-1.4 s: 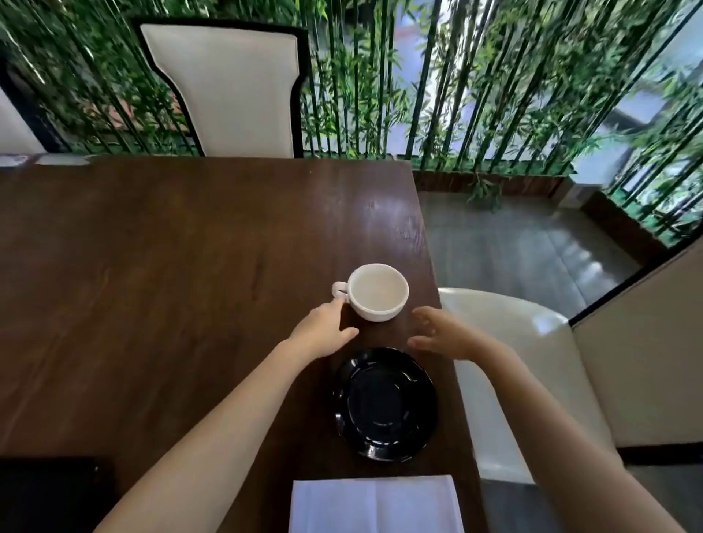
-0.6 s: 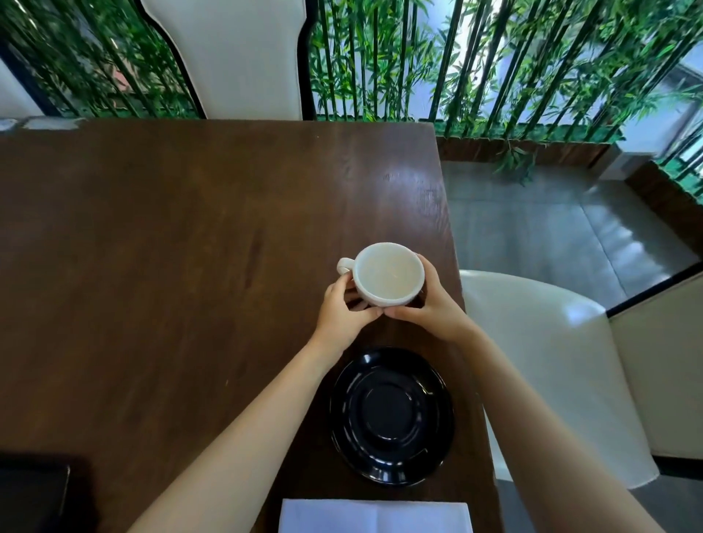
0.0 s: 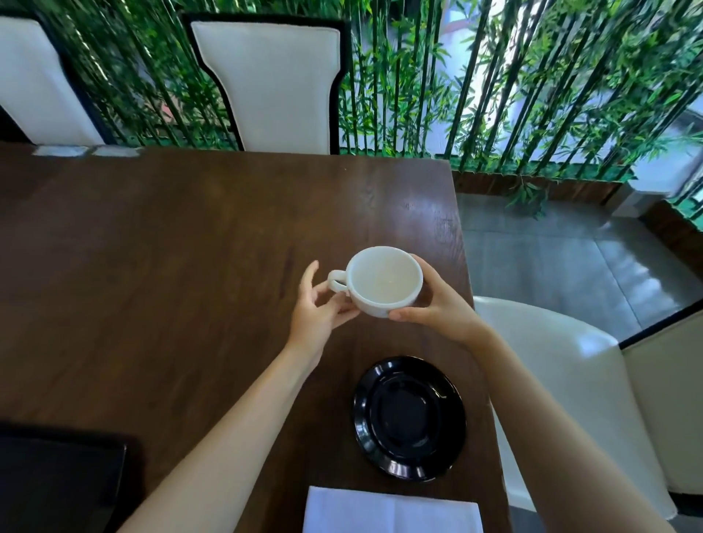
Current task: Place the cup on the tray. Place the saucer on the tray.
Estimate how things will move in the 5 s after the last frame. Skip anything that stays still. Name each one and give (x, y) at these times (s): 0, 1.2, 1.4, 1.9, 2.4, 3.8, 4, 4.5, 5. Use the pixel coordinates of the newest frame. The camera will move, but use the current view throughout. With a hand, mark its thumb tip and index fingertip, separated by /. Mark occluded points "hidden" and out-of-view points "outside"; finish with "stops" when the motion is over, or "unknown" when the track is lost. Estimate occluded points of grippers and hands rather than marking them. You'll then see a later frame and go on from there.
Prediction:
white cup: (383, 281) outside outside outside outside outside stops
left hand: (347, 287)/(326, 263) outside outside outside outside outside outside (199, 345)/(205, 298) (369, 371)/(362, 335)
right hand: (389, 317)/(393, 259) outside outside outside outside outside (14, 434)/(50, 337) (307, 346)/(311, 280) (468, 374)/(462, 334)

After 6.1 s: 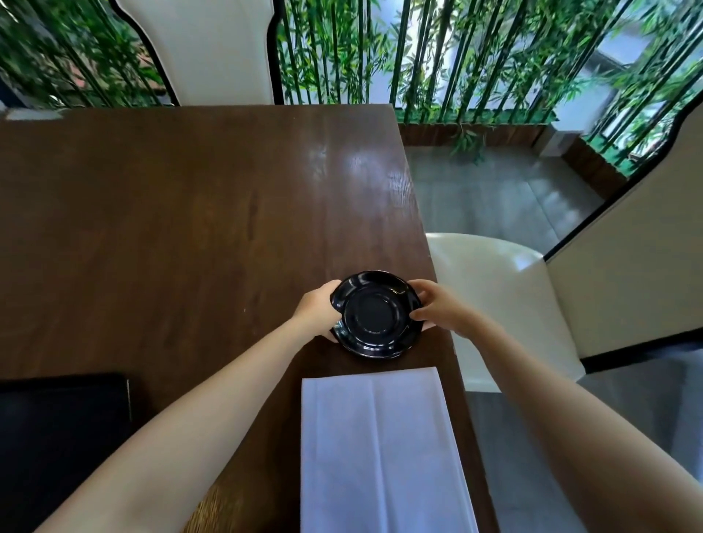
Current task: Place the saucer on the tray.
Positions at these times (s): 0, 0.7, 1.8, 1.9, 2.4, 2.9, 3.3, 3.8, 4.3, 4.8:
black saucer: (376, 314) (376, 296) (162, 341) (100, 376) outside outside outside outside outside outside
left hand: (344, 308)/(351, 287) (331, 298)/(350, 270) (89, 365)/(90, 291) (16, 409)/(23, 327) outside outside outside outside outside outside
right hand: (413, 319)/(402, 289) (423, 300)/(400, 266) (260, 311)/(213, 264) (206, 331)/(157, 287) outside outside outside outside outside outside

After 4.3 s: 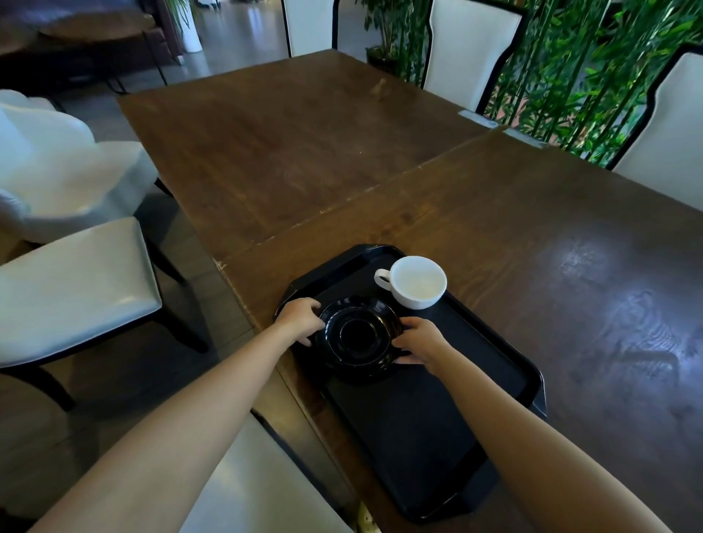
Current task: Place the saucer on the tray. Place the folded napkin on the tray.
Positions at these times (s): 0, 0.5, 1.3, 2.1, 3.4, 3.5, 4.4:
left hand: (322, 326)/(319, 303) (333, 325)/(329, 310) (515, 462)/(511, 414) outside outside outside outside
right hand: (396, 346)/(394, 321) (411, 354)/(417, 323) outside/(611, 475) outside outside outside outside

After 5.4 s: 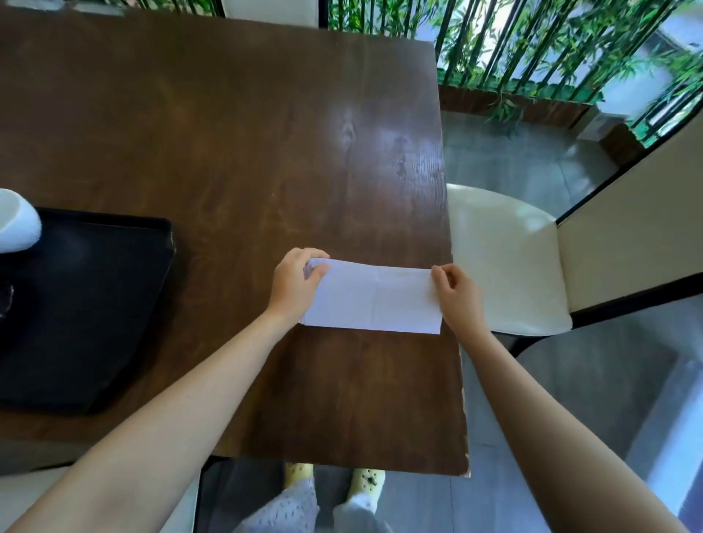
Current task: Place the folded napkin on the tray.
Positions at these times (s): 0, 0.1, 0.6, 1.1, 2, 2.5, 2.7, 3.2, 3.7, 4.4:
white cloth napkin: (371, 297) (372, 297) (370, 298) (367, 297) (376, 298) (379, 309) (376, 319) (374, 324) (374, 322) (383, 338)
left hand: (322, 263)/(327, 260) (322, 263)/(327, 261) (318, 267)/(321, 265) (326, 260)/(326, 243) (354, 281)/(337, 250) (352, 280)/(353, 248) (359, 279)/(365, 244) (381, 301)/(373, 267) (369, 404)/(370, 376) (367, 389)/(366, 381)
right hand: (436, 268)/(431, 278) (434, 268)/(430, 276) (433, 272)/(433, 272) (403, 266)/(414, 250) (399, 287)/(406, 255) (408, 323)/(417, 285) (401, 350)/(416, 310) (398, 380)/(406, 341) (426, 383)/(415, 366) (415, 369)/(408, 362)

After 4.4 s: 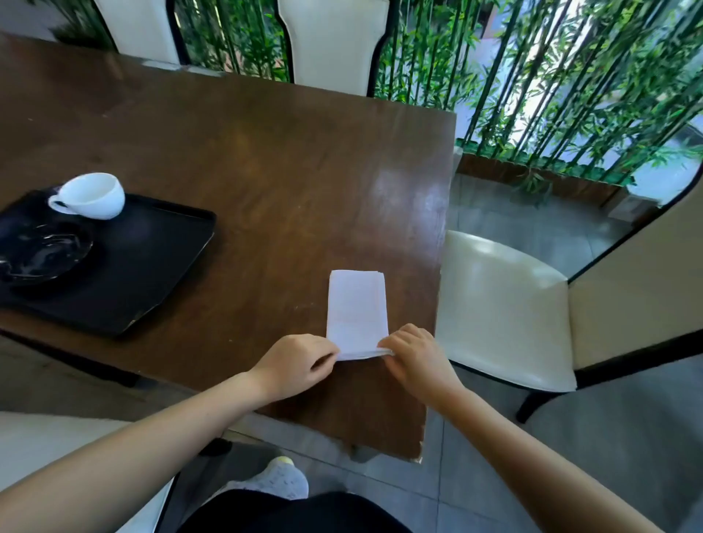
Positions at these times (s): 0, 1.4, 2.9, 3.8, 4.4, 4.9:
white cloth napkin: (358, 314) (353, 297) (361, 297) (370, 259) (355, 204) (221, 176)
left hand: (338, 356)/(340, 353) (334, 270)/(337, 270) (356, 287)/(359, 264) (357, 230)/(356, 244) (317, 181)/(329, 197) (171, 160)/(194, 174)
right hand: (385, 352)/(380, 347) (382, 274)/(379, 274) (370, 298)/(381, 272) (407, 253)/(397, 265) (397, 181)/(393, 214) (264, 138)/(267, 174)

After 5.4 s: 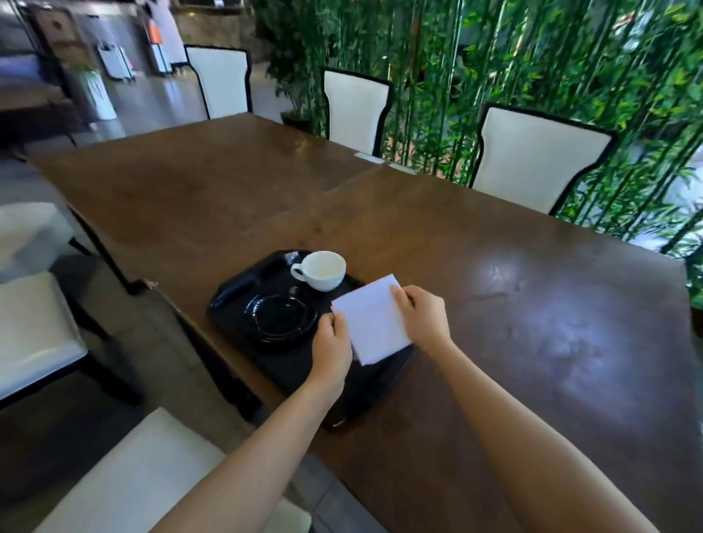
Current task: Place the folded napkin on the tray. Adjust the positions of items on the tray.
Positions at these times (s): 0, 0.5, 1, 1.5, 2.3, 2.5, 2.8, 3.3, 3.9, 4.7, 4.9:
white cloth napkin: (373, 320) (347, 338) stops
left hand: (338, 309)/(350, 316) (324, 348)/(326, 347) (331, 360)/(326, 351) (340, 370)/(319, 352) (315, 342)/(310, 334) (297, 318)/(294, 311) (285, 299)/(283, 290) (299, 282)/(286, 262) (304, 265)/(301, 259) (303, 270)/(297, 258) (282, 281)/(279, 271)
right hand: (397, 285)/(401, 312) (367, 322)/(361, 327) (371, 330)/(361, 319) (375, 330)/(365, 324) (368, 328)/(367, 318) (361, 322)/(369, 309) (344, 307)/(358, 293) (333, 293)/(346, 273) (325, 287)/(343, 267) (325, 289)/(348, 270) (336, 297)/(348, 283)

